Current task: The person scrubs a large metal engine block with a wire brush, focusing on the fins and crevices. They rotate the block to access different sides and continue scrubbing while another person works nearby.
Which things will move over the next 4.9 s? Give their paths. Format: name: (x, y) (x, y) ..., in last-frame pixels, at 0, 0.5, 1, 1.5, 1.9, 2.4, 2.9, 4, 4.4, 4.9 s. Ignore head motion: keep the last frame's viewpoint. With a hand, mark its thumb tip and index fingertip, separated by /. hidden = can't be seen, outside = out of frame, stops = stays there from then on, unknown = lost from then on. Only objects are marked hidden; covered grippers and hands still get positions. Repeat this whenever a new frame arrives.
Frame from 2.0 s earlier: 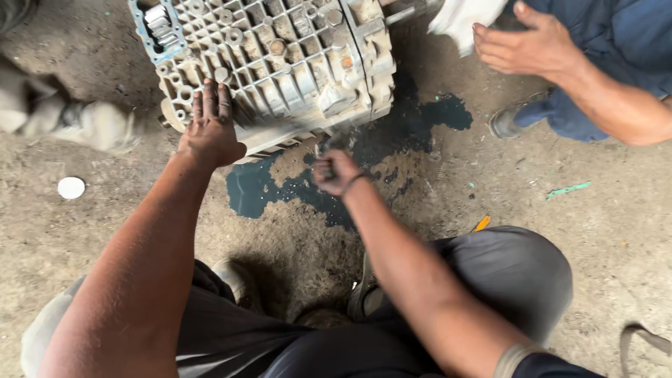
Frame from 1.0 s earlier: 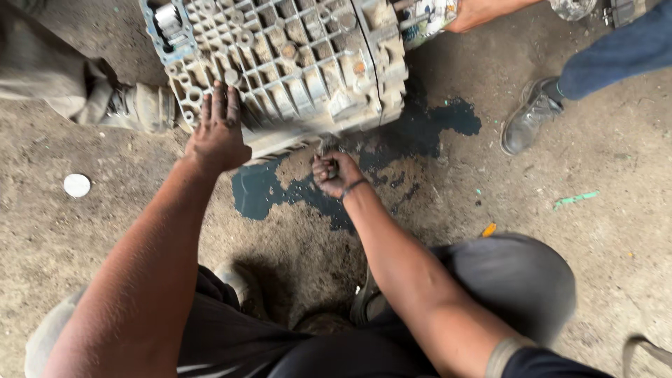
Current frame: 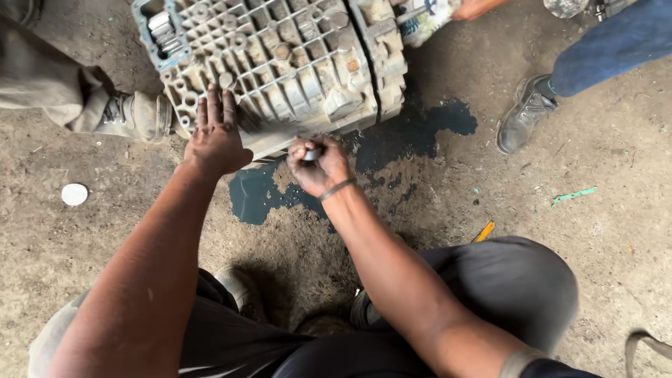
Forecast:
wire brush: (312, 150) (314, 150) (327, 149) (313, 146) (312, 150) (300, 158) (308, 153) (320, 151) (323, 156) (310, 151)
left hand: (241, 153)/(223, 89) (248, 155)/(224, 89) (252, 155)/(223, 84) (255, 157)/(224, 84) (256, 160)/(225, 87) stops
right hand: (314, 138)/(302, 137) (312, 140)/(304, 139) (317, 142)/(322, 145) (300, 150)/(307, 154) (298, 154)/(300, 156) (296, 149)/(300, 152) (300, 151)/(302, 155) (304, 151)/(309, 154) (304, 150)/(316, 156) (294, 153)/(301, 156)

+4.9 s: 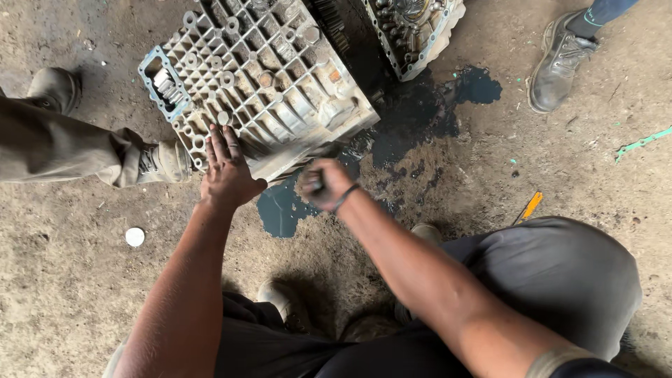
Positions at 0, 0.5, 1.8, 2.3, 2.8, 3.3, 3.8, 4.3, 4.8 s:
wire brush: (320, 164) (312, 167) (312, 173) (311, 170) (315, 173) (322, 174) (326, 175) (311, 185) (311, 182)
right hand: (306, 170)/(313, 171) (299, 175)/(306, 178) (298, 180)/(301, 185) (297, 177)/(302, 185) (299, 178)/(310, 183) (310, 175)/(317, 179) (311, 176)/(315, 179) (304, 179)/(308, 183) (302, 190)/(309, 191)

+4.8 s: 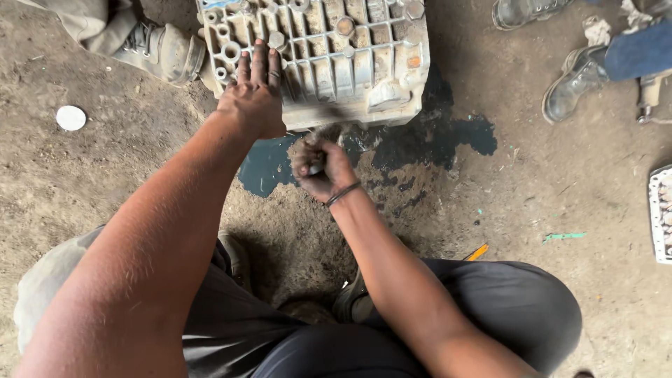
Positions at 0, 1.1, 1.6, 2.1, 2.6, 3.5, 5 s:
wire brush: (322, 144) (337, 141) (342, 133) (335, 136) (316, 140) (290, 135) (318, 139)
left hand: (272, 125)/(271, 49) (288, 124)/(285, 63) (297, 122)/(289, 51) (297, 124)/(291, 67) (292, 127)/(280, 54) (267, 121)/(263, 35) (267, 107)/(249, 31)
right hand: (310, 147)/(316, 151) (334, 129)/(336, 132) (338, 126)/(339, 128) (325, 128)/(328, 131) (317, 134)/(319, 140) (283, 130)/(288, 136) (296, 143)/(299, 149)

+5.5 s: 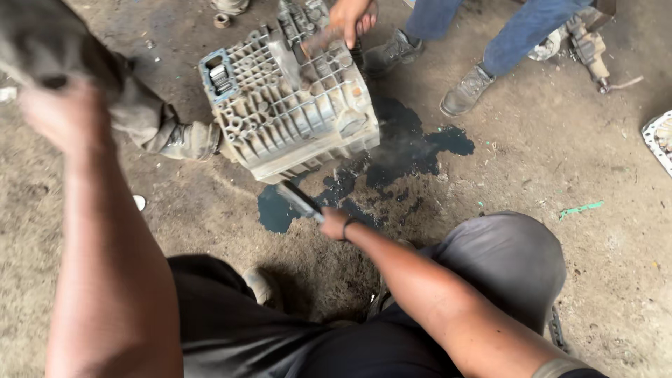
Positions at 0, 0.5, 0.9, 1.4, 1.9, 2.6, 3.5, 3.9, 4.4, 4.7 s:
wire brush: (300, 201) (313, 206) (316, 217) (314, 217) (313, 216) (312, 217) (312, 219) (314, 218) (334, 197) (324, 185)
left hand: (78, 68)/(52, 83) outside (16, 117)/(14, 124) (38, 109)/(37, 112) (49, 104)/(41, 101) (45, 106)/(37, 101) (41, 103)/(36, 104) (49, 104)/(45, 101) (229, 120)/(209, 107) (279, 170)/(257, 131)
right hand: (323, 228)/(323, 221) (336, 229)/(339, 222) (340, 238)/(344, 235) (339, 238)/(343, 229) (338, 240)/(342, 233) (339, 239)/(342, 234) (338, 242)/(343, 235) (339, 240)/(342, 230) (332, 213)/(334, 216) (320, 186)/(321, 189)

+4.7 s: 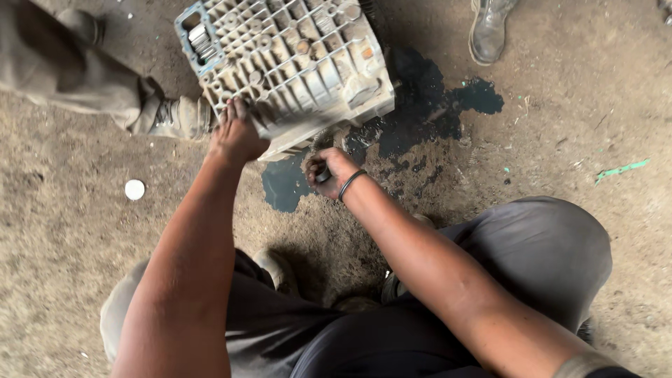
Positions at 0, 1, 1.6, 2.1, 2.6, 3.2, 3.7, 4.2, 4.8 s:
wire brush: (322, 153) (328, 157) (321, 161) (303, 167) (311, 164) (307, 159) (304, 165) (301, 166) (314, 162)
left hand: (270, 140)/(240, 95) (265, 157)/(239, 109) (263, 157)/(240, 110) (265, 158)/(243, 111) (265, 160)/(244, 113) (265, 159)/(245, 112) (260, 157)/(239, 109) stops
right hand: (318, 155)/(319, 159) (314, 158)/(316, 159) (307, 160)/(309, 163) (298, 169)/(298, 171) (304, 165)/(305, 167) (301, 160)/(303, 165) (302, 157)/(300, 159) (296, 164)/(294, 167) (304, 160)/(300, 164)

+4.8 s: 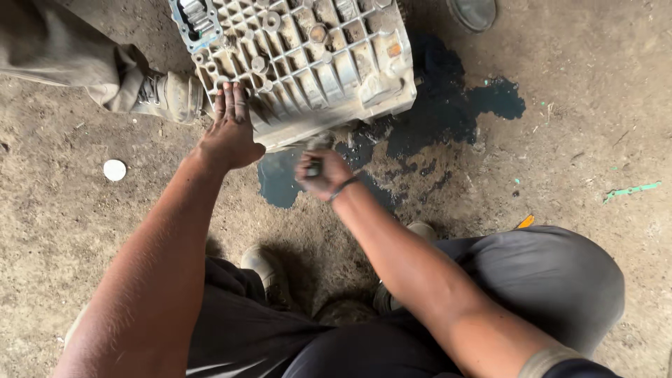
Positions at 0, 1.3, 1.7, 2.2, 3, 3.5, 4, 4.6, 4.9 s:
wire brush: (318, 151) (299, 155) (311, 152) (322, 152) (300, 160) (277, 170) (283, 165) (302, 157) (294, 163)
right hand: (308, 148)/(303, 153) (291, 155)/(294, 158) (303, 151)/(300, 153) (313, 145)/(314, 145) (288, 166)/(288, 166) (271, 171)/(273, 172) (278, 166)/(281, 167) (292, 157)/(292, 159) (283, 164)/(285, 168)

